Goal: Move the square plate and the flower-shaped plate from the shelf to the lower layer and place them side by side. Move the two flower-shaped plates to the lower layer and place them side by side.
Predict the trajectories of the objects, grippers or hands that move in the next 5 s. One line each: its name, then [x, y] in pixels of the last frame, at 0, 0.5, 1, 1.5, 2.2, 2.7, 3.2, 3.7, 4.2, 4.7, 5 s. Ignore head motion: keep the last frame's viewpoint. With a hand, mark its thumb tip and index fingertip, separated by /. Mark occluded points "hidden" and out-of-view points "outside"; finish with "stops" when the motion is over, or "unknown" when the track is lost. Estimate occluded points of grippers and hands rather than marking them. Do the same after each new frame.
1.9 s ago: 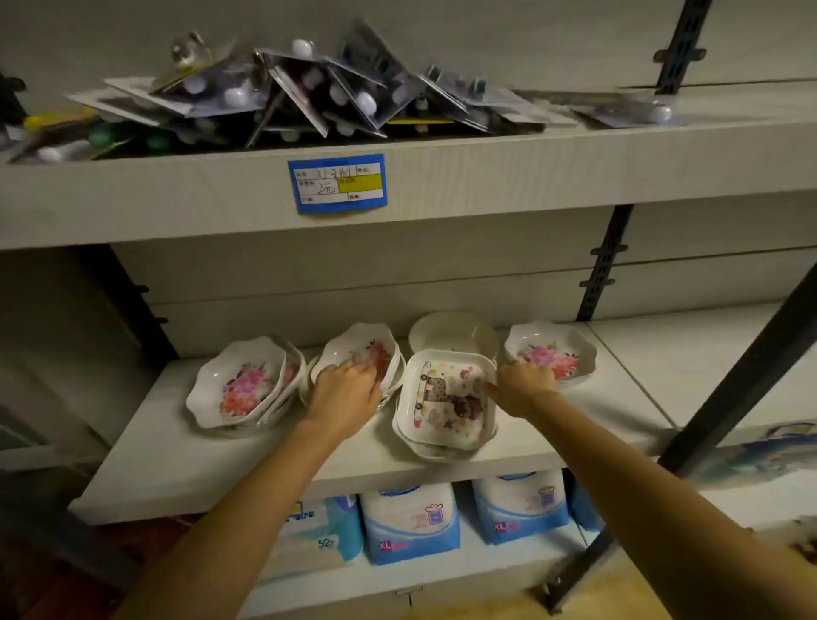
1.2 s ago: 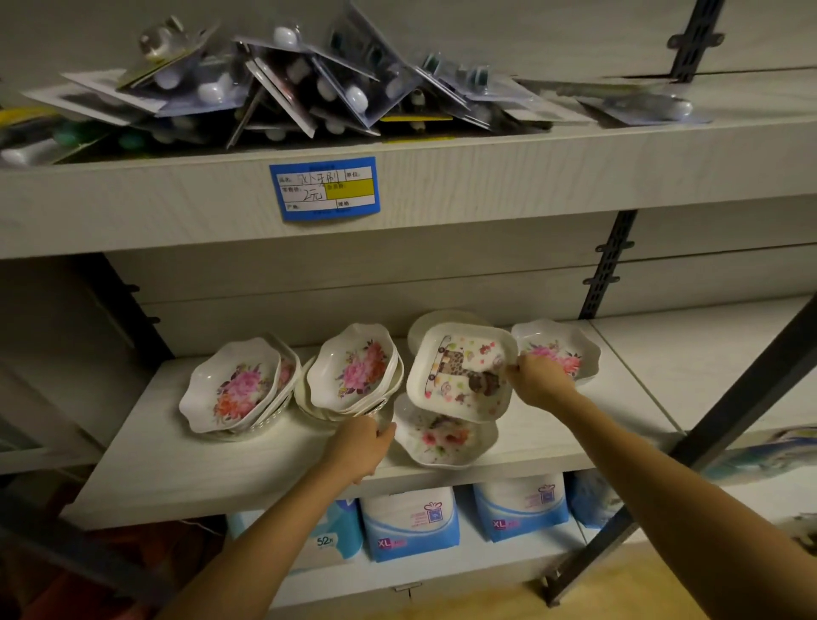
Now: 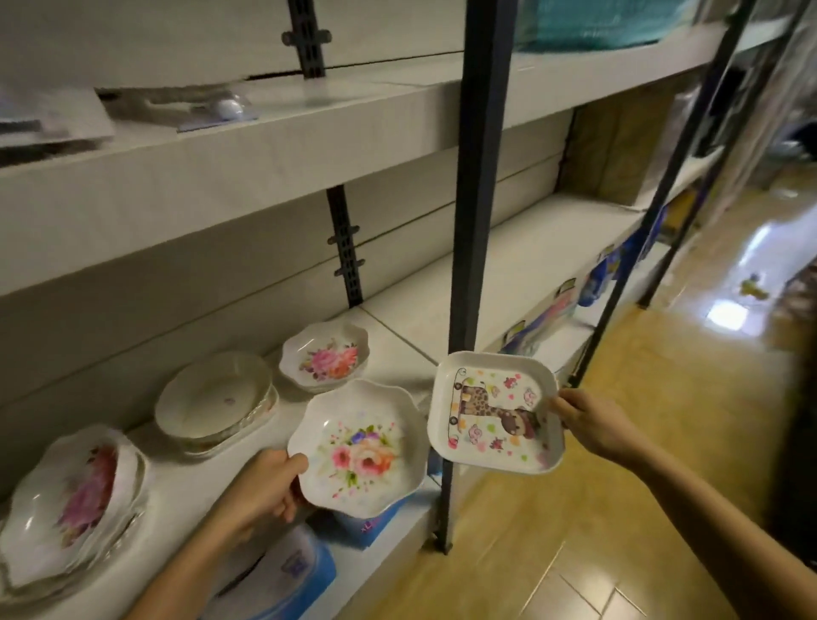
square plate with cartoon giraffe: [495, 413] [623, 333] [601, 278] [524, 257] [492, 263] stops
flower-shaped plate with multicolored bouquet: [359, 449] [525, 388] [524, 309] [464, 279] [447, 281] [439, 285] stops
left hand: [303, 462]/[311, 482] [479, 406]/[484, 419] [497, 325]/[508, 333] [454, 301]/[466, 303] [445, 288]/[457, 299] [468, 282]/[479, 287] [485, 318]/[506, 319] [468, 420]/[484, 428] [365, 480]/[378, 497] [296, 403]/[297, 423] [281, 395]/[281, 416]
right hand: [547, 394]/[543, 417] [668, 315]/[662, 334] [631, 260]/[629, 278] [543, 234]/[548, 250] [505, 238]/[505, 249] [506, 235]/[499, 237] [516, 269]/[495, 272] [514, 351]/[499, 361] [441, 390]/[425, 394] [365, 337]/[369, 338] [367, 337]/[378, 336]

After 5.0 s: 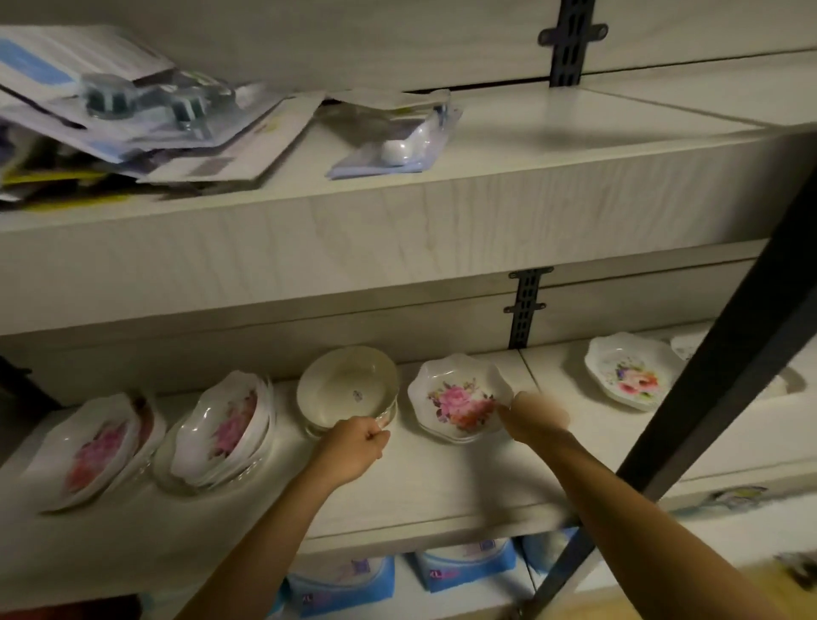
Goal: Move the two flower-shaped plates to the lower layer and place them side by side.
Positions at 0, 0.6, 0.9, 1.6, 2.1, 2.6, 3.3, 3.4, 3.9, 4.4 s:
flower-shaped plate with pink roses: [460, 398] [466, 395] [485, 425] [498, 514] outside outside outside outside [708, 365] [630, 364]
flower-shaped plate with pink roses: hidden [445, 430] [435, 381] [426, 427] [431, 514] outside [744, 500] [726, 476] [676, 463] [678, 465]
left hand: [386, 427]/[379, 446] [397, 438]/[390, 454] [415, 425]/[420, 438] [382, 442]/[397, 453] [369, 510]/[380, 528] outside [716, 518]/[731, 539] [707, 496]/[714, 512] [677, 502]/[698, 512] [707, 510]/[724, 519]
right hand: [504, 401]/[519, 403] [504, 401]/[519, 408] [532, 450]/[534, 471] [571, 554]/[567, 593] outside outside outside outside [788, 367]/[801, 387] [702, 355]/[694, 364]

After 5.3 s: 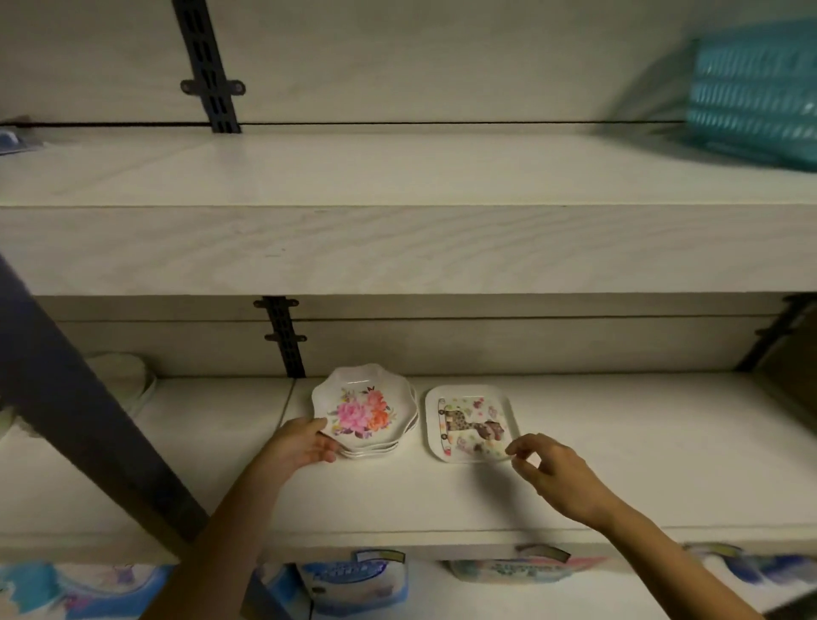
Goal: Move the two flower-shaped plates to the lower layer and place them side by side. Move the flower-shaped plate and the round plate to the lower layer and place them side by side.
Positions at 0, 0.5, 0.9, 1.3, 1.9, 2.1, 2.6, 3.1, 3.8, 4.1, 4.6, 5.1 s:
round cream plate with dark rim: [115, 381] [115, 381] [115, 381] [115, 381] [115, 381] [115, 381] [115, 381] [115, 381] [92, 390] [68, 390] [29, 433] outside
left hand: [325, 423]/[332, 432] [323, 438]/[322, 456] [243, 544]/[246, 566] outside outside outside outside outside outside outside outside outside
right hand: [512, 455]/[504, 448] [479, 464]/[471, 460] [394, 504]/[380, 495] [224, 599]/[211, 584] outside outside [44, 425]/[77, 434] [94, 411]/[110, 429] [86, 390]/[94, 406] [68, 407]/[39, 434] [18, 457]/outside outside

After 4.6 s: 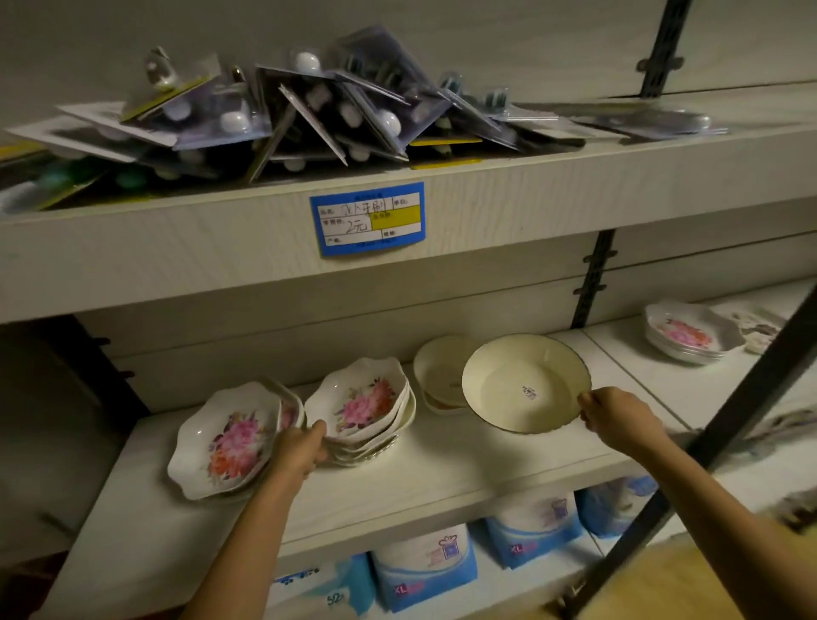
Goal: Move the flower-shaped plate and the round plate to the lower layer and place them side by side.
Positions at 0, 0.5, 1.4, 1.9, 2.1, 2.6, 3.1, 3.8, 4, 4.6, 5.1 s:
flower-shaped plate with pink roses: [357, 400] [406, 378] [781, 478] outside outside [760, 343] [692, 321] [675, 330] stops
round cream plate with dark rim: [526, 384] [592, 412] outside outside outside outside outside outside outside outside outside
left hand: [321, 427]/[321, 441] [352, 392]/[355, 415] [745, 471]/[769, 501] outside outside [775, 339]/[802, 353] [715, 320]/[743, 329] [711, 308]/[716, 323] [736, 295]/[732, 310] outside/[791, 316] outside/[803, 334]
right hand: [577, 390]/[580, 419] [657, 428]/[662, 466] outside outside outside outside outside outside outside outside outside

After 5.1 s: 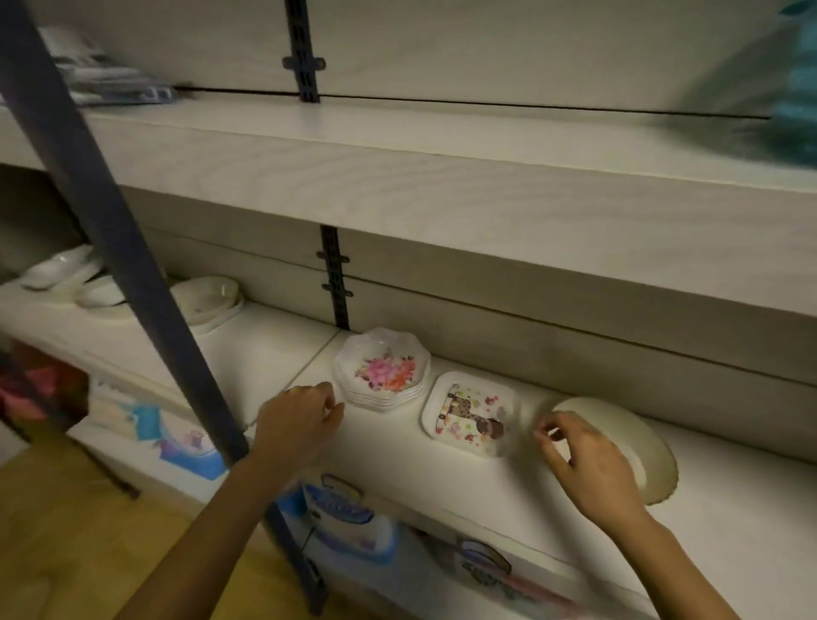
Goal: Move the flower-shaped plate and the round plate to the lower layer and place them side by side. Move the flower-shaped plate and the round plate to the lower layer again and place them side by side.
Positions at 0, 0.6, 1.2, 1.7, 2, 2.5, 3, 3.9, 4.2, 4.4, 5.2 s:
flower-shaped plate with pink roses: hidden [118, 287] [118, 287] [118, 287] [118, 287] [118, 287] [117, 287] [103, 276] [93, 286] [90, 311] [145, 476]
round cream plate with dark rim: [202, 300] [202, 300] [202, 300] [202, 300] [202, 300] [201, 302] [153, 305] [127, 325] [107, 353] [93, 393] outside
left hand: [342, 387]/[332, 390] [92, 445]/[75, 464] outside [0, 320]/outside [21, 290]/[12, 299] [33, 281]/[4, 290] [71, 286]/[73, 300] [58, 270]/[44, 286] [46, 274]/[25, 288] [45, 295]/[13, 307] [101, 428]/[50, 446]
right hand: [536, 431]/[534, 428] [259, 443]/[257, 424] [68, 399]/[73, 388] [137, 320]/[148, 319] [169, 302]/[186, 320] [188, 308]/[200, 323] [145, 312]/[127, 329] [109, 338]/[85, 354] [84, 370]/[55, 392] [64, 420]/[30, 446] outside

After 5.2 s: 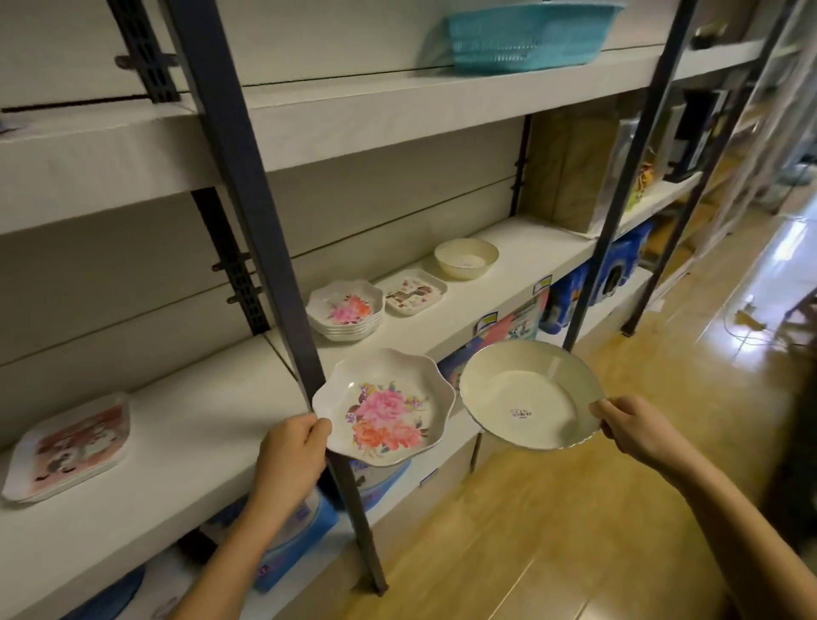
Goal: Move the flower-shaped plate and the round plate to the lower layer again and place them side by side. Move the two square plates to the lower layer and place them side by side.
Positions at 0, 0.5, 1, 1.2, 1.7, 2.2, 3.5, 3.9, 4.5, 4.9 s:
flower-shaped plate with pink roses: [384, 405] [410, 325] [368, 299] [352, 302] [342, 305] [353, 299] stops
round cream plate with dark rim: [531, 394] [519, 304] [477, 271] [471, 263] [472, 265] [482, 250] [463, 254] [463, 254] hidden hidden
left hand: [324, 419]/[324, 448] [370, 332]/[374, 348] [343, 312]/[356, 320] [330, 313]/[335, 325] [322, 312]/[330, 321] [349, 276]/[342, 289] [416, 311]/[409, 327] [385, 395]/[375, 418] [194, 611]/outside outside
right hand: [590, 403]/[601, 432] [559, 308]/[567, 327] [510, 263]/[522, 272] [502, 251]/[519, 255] [503, 254]/[518, 256] [513, 242]/[526, 245] [472, 261]/[470, 269] [441, 314]/[427, 320] [306, 431]/[291, 433] [177, 443]/[183, 443]

